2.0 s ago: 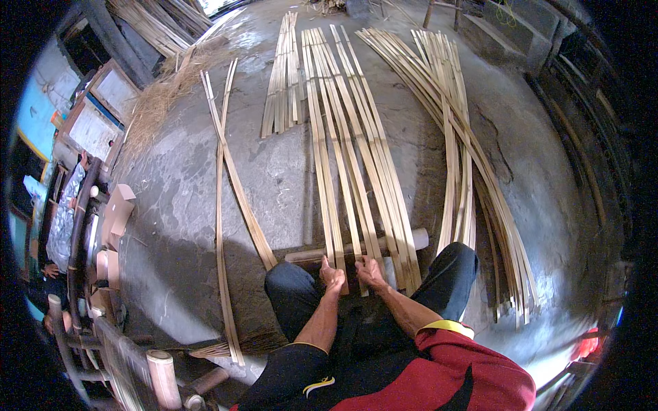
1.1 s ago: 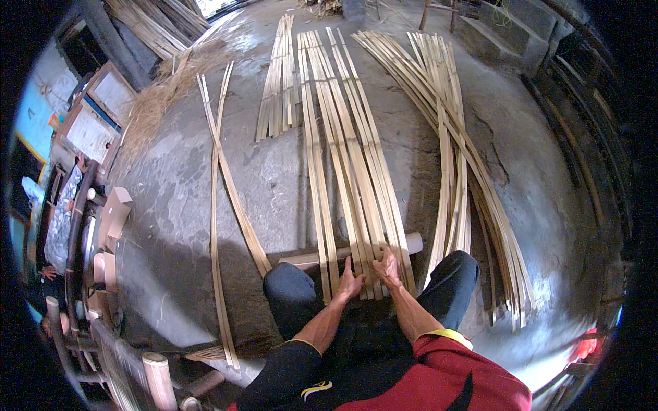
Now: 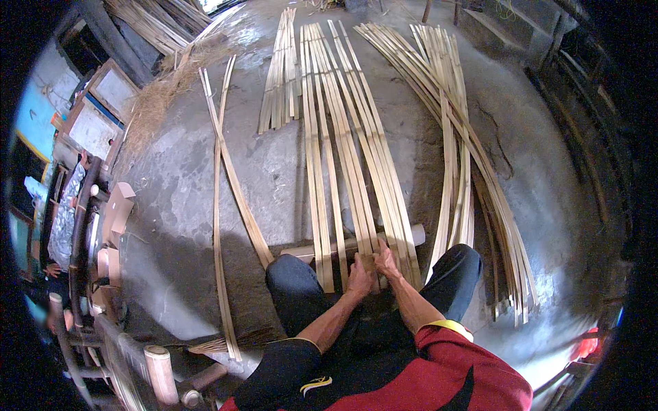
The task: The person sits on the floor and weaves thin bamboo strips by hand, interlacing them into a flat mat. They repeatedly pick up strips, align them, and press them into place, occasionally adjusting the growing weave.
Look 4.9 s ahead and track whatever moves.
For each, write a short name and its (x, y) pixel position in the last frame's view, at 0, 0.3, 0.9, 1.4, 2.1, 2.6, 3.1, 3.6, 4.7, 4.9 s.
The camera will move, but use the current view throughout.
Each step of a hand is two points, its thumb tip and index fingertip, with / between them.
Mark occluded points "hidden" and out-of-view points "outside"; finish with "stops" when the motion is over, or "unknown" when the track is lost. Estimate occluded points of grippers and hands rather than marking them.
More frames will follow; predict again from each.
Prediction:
left hand: (370, 273)/(355, 251) (374, 269)/(360, 251) (370, 266)/(367, 260) (371, 270)/(359, 250) (366, 266)/(346, 246) (371, 273)/(364, 271) (369, 271)/(367, 274) (369, 267)/(366, 268) (369, 272)/(350, 266) (365, 273)/(349, 260)
right hand: (371, 253)/(377, 237) (372, 256)/(374, 240) (375, 251)/(378, 241) (377, 242)/(383, 233) (390, 250)/(393, 244) (380, 255)/(389, 244) (379, 260)/(384, 247) (374, 265)/(378, 246) (393, 252)/(397, 242) (400, 259)/(405, 245)

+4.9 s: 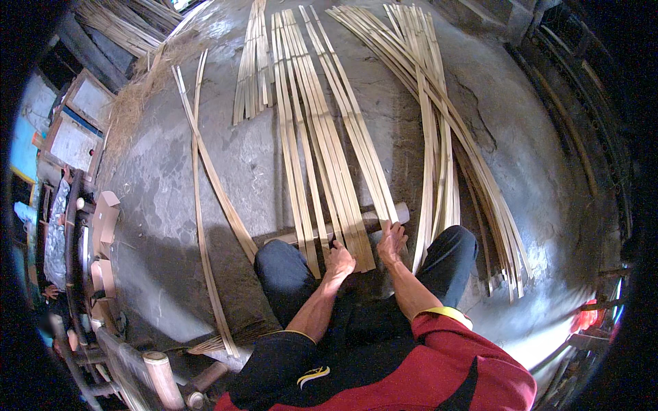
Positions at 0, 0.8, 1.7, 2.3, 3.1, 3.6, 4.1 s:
long bamboo strip: hidden (358, 131) (358, 131) (358, 131) (360, 131) (346, 139) (354, 132)
left hand: (351, 256)/(334, 244) (366, 257)/(361, 231) (365, 257)/(357, 230) unknown
right hand: (385, 240)/(389, 225) (375, 223)/(377, 212) (367, 223)/(370, 209) (366, 236)/(368, 216) (388, 228)/(392, 216) (380, 219)/(380, 213) (379, 219)/(376, 221)

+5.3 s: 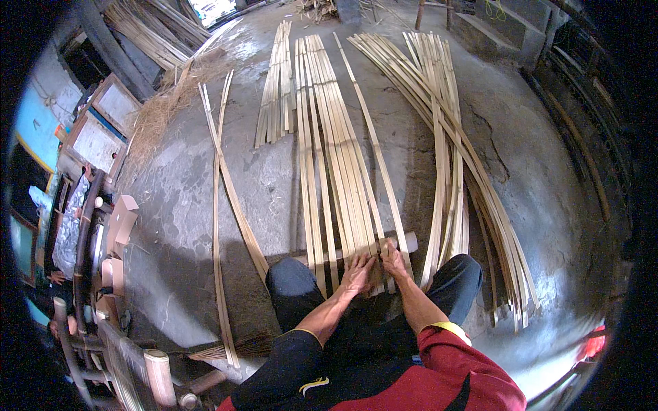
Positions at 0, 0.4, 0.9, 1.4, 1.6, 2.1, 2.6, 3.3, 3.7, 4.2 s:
long bamboo strip: (380, 159) (380, 159) (380, 159) (380, 159) (380, 159) (385, 174) (371, 154) (366, 156) stops
long bamboo strip: (363, 161) (363, 162) (366, 170) (366, 188) (364, 190) (365, 176) hidden hidden hidden hidden
left hand: (370, 283)/(373, 257) (366, 285)/(372, 258) (370, 266)/(374, 241) (373, 267)/(371, 241) (372, 267)/(371, 241) (364, 269)/(374, 246) (371, 271)/(377, 245) (373, 273)/(376, 246) (373, 272)/(378, 244) (348, 262)/(339, 252)
right hand: (384, 255)/(386, 241) (383, 253)/(383, 240) (383, 258)/(384, 245) (381, 264)/(383, 263) (379, 263)/(378, 263) (401, 256)/(406, 249) (397, 253)/(403, 247) (391, 248)/(395, 239) (387, 254)/(398, 239) (377, 254)/(380, 241)

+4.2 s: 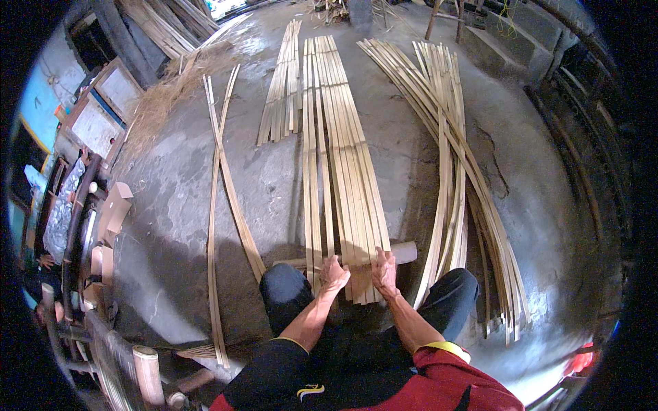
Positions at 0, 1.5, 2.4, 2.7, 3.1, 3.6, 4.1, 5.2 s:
long bamboo strip: (325, 170) (325, 170) (325, 167) (348, 150) (374, 131) (380, 155) stops
long bamboo strip: (314, 172) (314, 172) (313, 169) (312, 169) (316, 166) (322, 167) (327, 168) (318, 169)
left hand: (346, 268)/(337, 257) (357, 288)/(344, 274) (325, 279)/(320, 273) (329, 278)/(320, 272) (333, 281)/(317, 264) (335, 269)/(332, 273) (342, 277)/(329, 255) (327, 268)/(324, 269)
right hand: (376, 262)/(379, 248) (346, 277)/(344, 263) (330, 273)/(339, 262) (352, 227)/(351, 228) (394, 228)/(394, 228) (401, 245)/(403, 242) (400, 246)/(402, 243) (408, 258)/(418, 246)

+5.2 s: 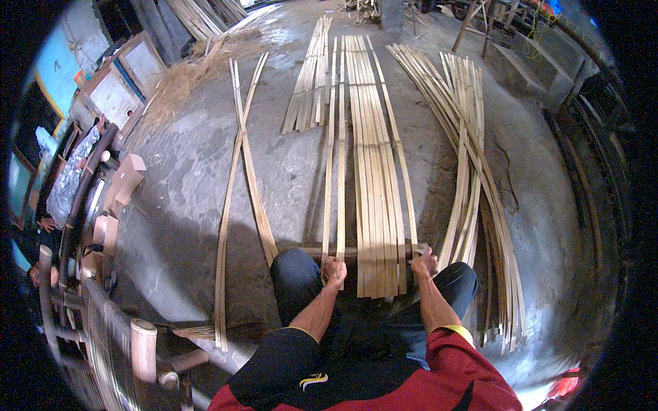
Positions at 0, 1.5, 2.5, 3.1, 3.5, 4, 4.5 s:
left hand: (338, 261)/(336, 261) (351, 264)/(344, 250) (351, 267)/(352, 263) (353, 268)/(349, 248) stops
right hand: (418, 259)/(429, 249) (410, 260)/(420, 249) (408, 254)/(410, 250) (409, 252)/(412, 251) (408, 253)/(408, 248) (407, 257)/(409, 251) (404, 261)/(407, 247)

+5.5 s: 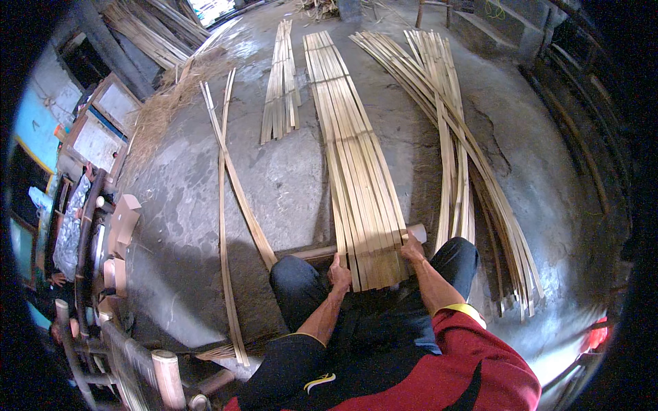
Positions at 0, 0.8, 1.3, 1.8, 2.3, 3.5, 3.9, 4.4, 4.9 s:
left hand: (342, 267)/(336, 253) (346, 268)/(344, 272) (349, 268)/(344, 266) (352, 269)/(348, 257) (355, 269)/(348, 261) (378, 281)/(377, 257) (387, 274)/(384, 247) (387, 273)/(385, 249) (388, 266)/(393, 250)
right hand: (398, 246)/(406, 230) (386, 244)/(387, 230) (347, 265)/(350, 247) (353, 264)/(352, 249) (368, 251)/(368, 247) (397, 247)/(402, 236) (404, 244)/(408, 236) (391, 241)/(393, 232) (386, 240)/(390, 227)

